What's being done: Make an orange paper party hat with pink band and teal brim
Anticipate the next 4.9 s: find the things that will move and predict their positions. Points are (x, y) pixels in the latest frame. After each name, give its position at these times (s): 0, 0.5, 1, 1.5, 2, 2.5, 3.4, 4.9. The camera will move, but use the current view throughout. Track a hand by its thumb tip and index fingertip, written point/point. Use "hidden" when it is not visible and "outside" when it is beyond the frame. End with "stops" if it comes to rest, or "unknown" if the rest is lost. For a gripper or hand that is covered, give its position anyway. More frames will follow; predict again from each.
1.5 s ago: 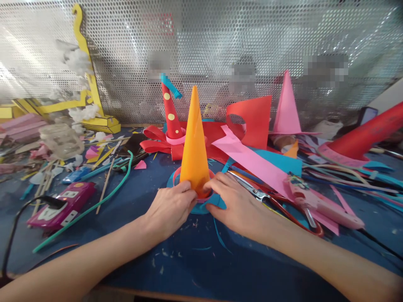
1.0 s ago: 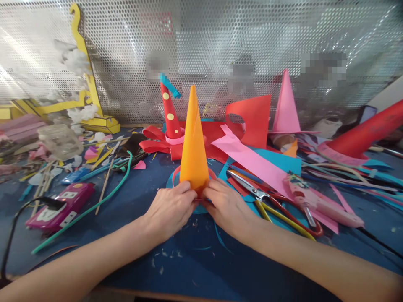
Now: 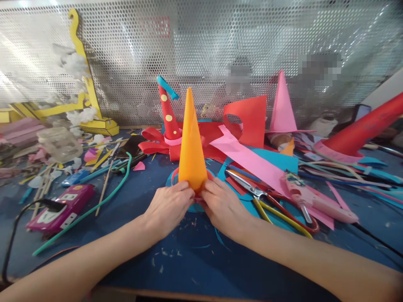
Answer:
orange paper cone hat with teal brim: (191, 155) (191, 157) (190, 157) (192, 156) (171, 162) (180, 176) (178, 170) (181, 169)
pink paper band ring: (196, 199) (196, 197) (193, 196) (194, 194) (183, 214) (187, 238) (182, 217) (184, 215)
left hand: (192, 198)/(191, 203) (187, 195)/(190, 188) (194, 200)/(180, 157) (192, 175)/(173, 142) (181, 186)/(179, 156) (179, 208)/(191, 174) (173, 206)/(188, 169) (173, 223)/(183, 167)
right hand: (203, 197)/(198, 202) (219, 186)/(211, 180) (211, 188)/(208, 187) (227, 180)/(229, 186) (226, 241)/(215, 247) (227, 271)/(216, 269) (202, 209)/(197, 212) (190, 217)/(190, 179)

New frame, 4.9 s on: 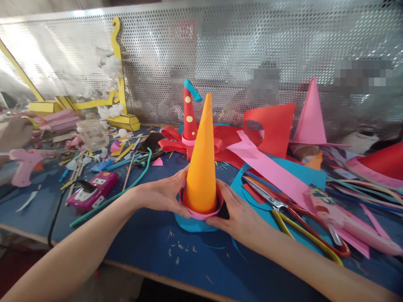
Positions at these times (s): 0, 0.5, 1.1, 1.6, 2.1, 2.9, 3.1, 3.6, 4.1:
pink paper band ring: (201, 215) (200, 219) (201, 218) (203, 217) (205, 220) (201, 220) (205, 220) (205, 222) (208, 219)
left hand: (192, 220)/(203, 168) (178, 212)/(193, 160) (194, 220)/(201, 159) (203, 218)/(202, 161) (201, 221)/(202, 160) (193, 221)/(202, 168) (201, 221)/(201, 163) (205, 225)/(207, 168) (211, 221)/(201, 166)
right hand: (207, 217)/(208, 180) (213, 217)/(218, 174) (215, 214)/(216, 180) (219, 209)/(216, 182) (225, 208)/(220, 214) (229, 208)/(218, 211) (231, 207)/(219, 209) (212, 220)/(219, 181) (215, 217)/(219, 180)

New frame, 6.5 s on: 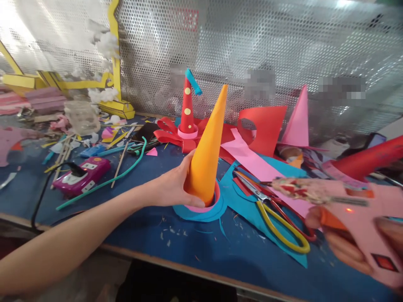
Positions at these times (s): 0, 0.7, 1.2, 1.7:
pink glue gun with messy nozzle: hidden hidden (222, 249) (212, 247)

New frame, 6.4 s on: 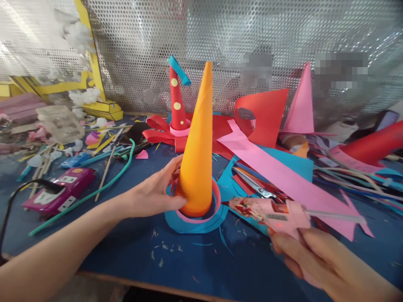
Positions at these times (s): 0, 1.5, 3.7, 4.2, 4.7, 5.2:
orange paper cone hat with teal brim: (198, 158) (193, 156) (184, 157) (189, 158) (195, 160) (192, 150)
pink glue gun with messy nozzle: (280, 218) (263, 209) (255, 190) (263, 202) (281, 203) (311, 214)
left hand: (189, 201)/(198, 162) (195, 218)/(191, 166) (193, 215)/(189, 166) (195, 207)/(194, 169) (207, 198)/(193, 152) (196, 186)/(204, 150)
right hand: (276, 238)/(284, 258) (259, 221)/(275, 245) (251, 201)/(262, 220) (261, 210)/(270, 234) (274, 214)/(279, 239) (311, 234)/(302, 256)

